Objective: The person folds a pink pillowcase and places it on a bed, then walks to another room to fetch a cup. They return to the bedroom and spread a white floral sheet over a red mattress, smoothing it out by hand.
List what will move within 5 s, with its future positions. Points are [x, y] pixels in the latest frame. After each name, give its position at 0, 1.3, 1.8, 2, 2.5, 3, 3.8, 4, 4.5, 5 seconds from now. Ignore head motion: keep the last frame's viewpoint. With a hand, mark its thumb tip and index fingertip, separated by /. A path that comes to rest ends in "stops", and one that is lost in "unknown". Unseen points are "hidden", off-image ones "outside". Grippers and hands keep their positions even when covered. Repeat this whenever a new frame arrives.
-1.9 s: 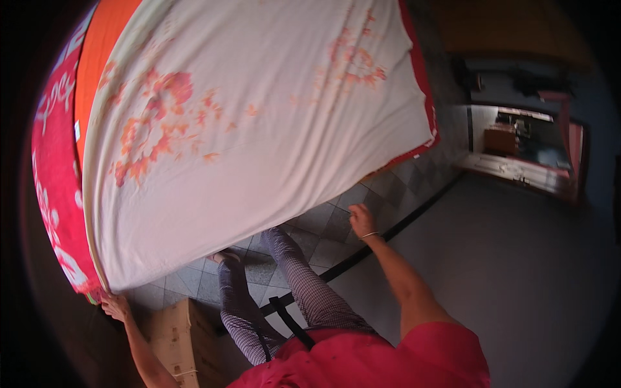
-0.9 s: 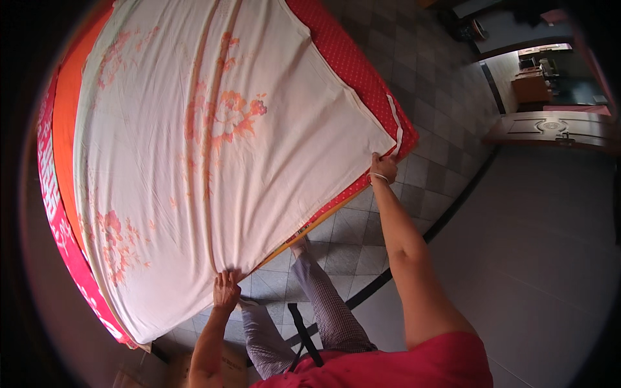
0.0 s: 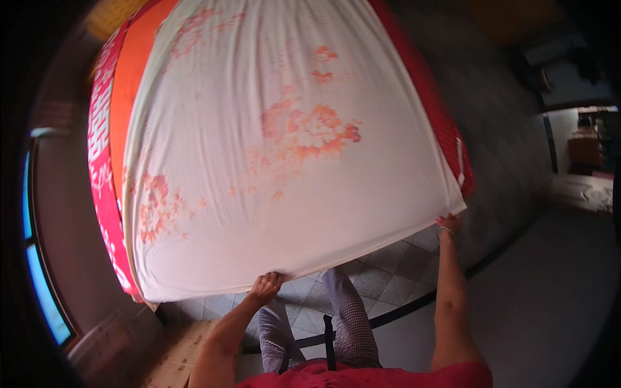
white floral sheet: [272, 141] [182, 146] [182, 146] [182, 146] [206, 144] [281, 97] stops
pink blanket with white patterns: [100, 145] [100, 145] [100, 145] [100, 145] [106, 198] [113, 204] [105, 197] [100, 204] [105, 197] [110, 176]
left hand: [278, 284]/[283, 276] [156, 350]/[153, 344] [135, 339]/[133, 335] [128, 322]/[127, 317] [125, 280]/[125, 273] [127, 273]/[127, 271] [126, 279]/[126, 278] [122, 282]/[121, 280] [120, 257]/[125, 255] [136, 281]/[139, 279]
right hand: [451, 212]/[451, 213] [223, 312]/[220, 300] [144, 281]/[142, 271] [134, 272]/[135, 266] [154, 269]/[157, 269] [141, 250]/[147, 252] [111, 252]/[106, 241] [110, 260]/[111, 249] [107, 247]/[105, 241] [111, 237]/[107, 224]

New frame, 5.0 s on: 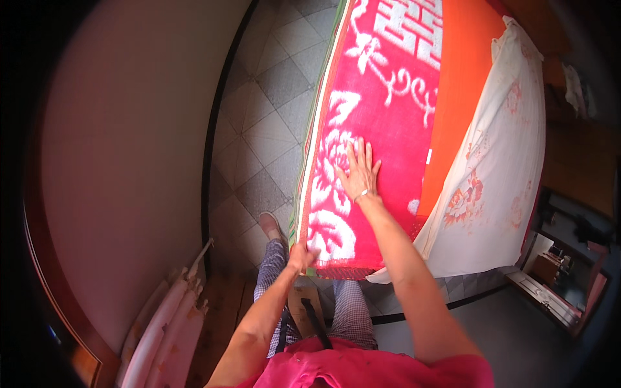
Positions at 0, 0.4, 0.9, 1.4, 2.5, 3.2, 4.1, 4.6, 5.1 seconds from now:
white floral sheet: [490, 165] [490, 165] [490, 165] [490, 165] [490, 165] [490, 165] [490, 165] [490, 165] [483, 111]
pink blanket with white patterns: [383, 82] [385, 74] [385, 74] [385, 74] [385, 74] [342, 39] [344, 17] [345, 5] [345, 5]
left hand: [318, 250]/[315, 245] [282, 280]/[280, 277] [253, 256]/[250, 253] [259, 169]/[258, 167] outside [430, 12]/[440, 9] [427, 13]/[434, 11] [493, 42]/[501, 43] [499, 30]/[499, 32]
right hand: [340, 169]/[353, 144] [327, 200]/[345, 171] unknown

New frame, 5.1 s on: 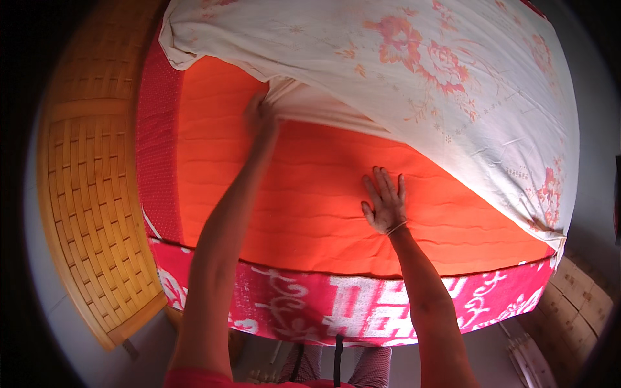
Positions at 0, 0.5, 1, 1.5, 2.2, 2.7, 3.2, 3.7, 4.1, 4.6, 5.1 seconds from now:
white floral sheet: [417, 82] [372, 121] [337, 156] [286, 193] [303, 146] [322, 156] [295, 186] [279, 160] [288, 154] [241, 190] [226, 193]
left hand: [261, 105]/[264, 100] [221, 271]/[225, 265] [236, 237]/[220, 224] [166, 269]/[168, 263] [145, 261]/[139, 251] [148, 266]/[147, 258] [138, 276]/[138, 273] [143, 276]/[140, 272] [150, 263]/[147, 262] [188, 277]/[190, 271] [156, 257]/[150, 254]

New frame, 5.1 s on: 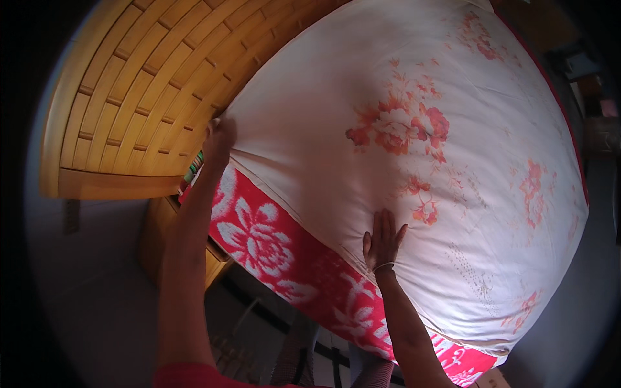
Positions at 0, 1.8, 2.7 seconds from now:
white floral sheet: [446, 170] [483, 250] [511, 277]
left hand: [233, 128]/[229, 119] [364, 252]/[360, 240] [432, 323]/[436, 320]
right hand: [375, 233]/[386, 215] [461, 361]/[463, 359] [497, 367]/[497, 362]

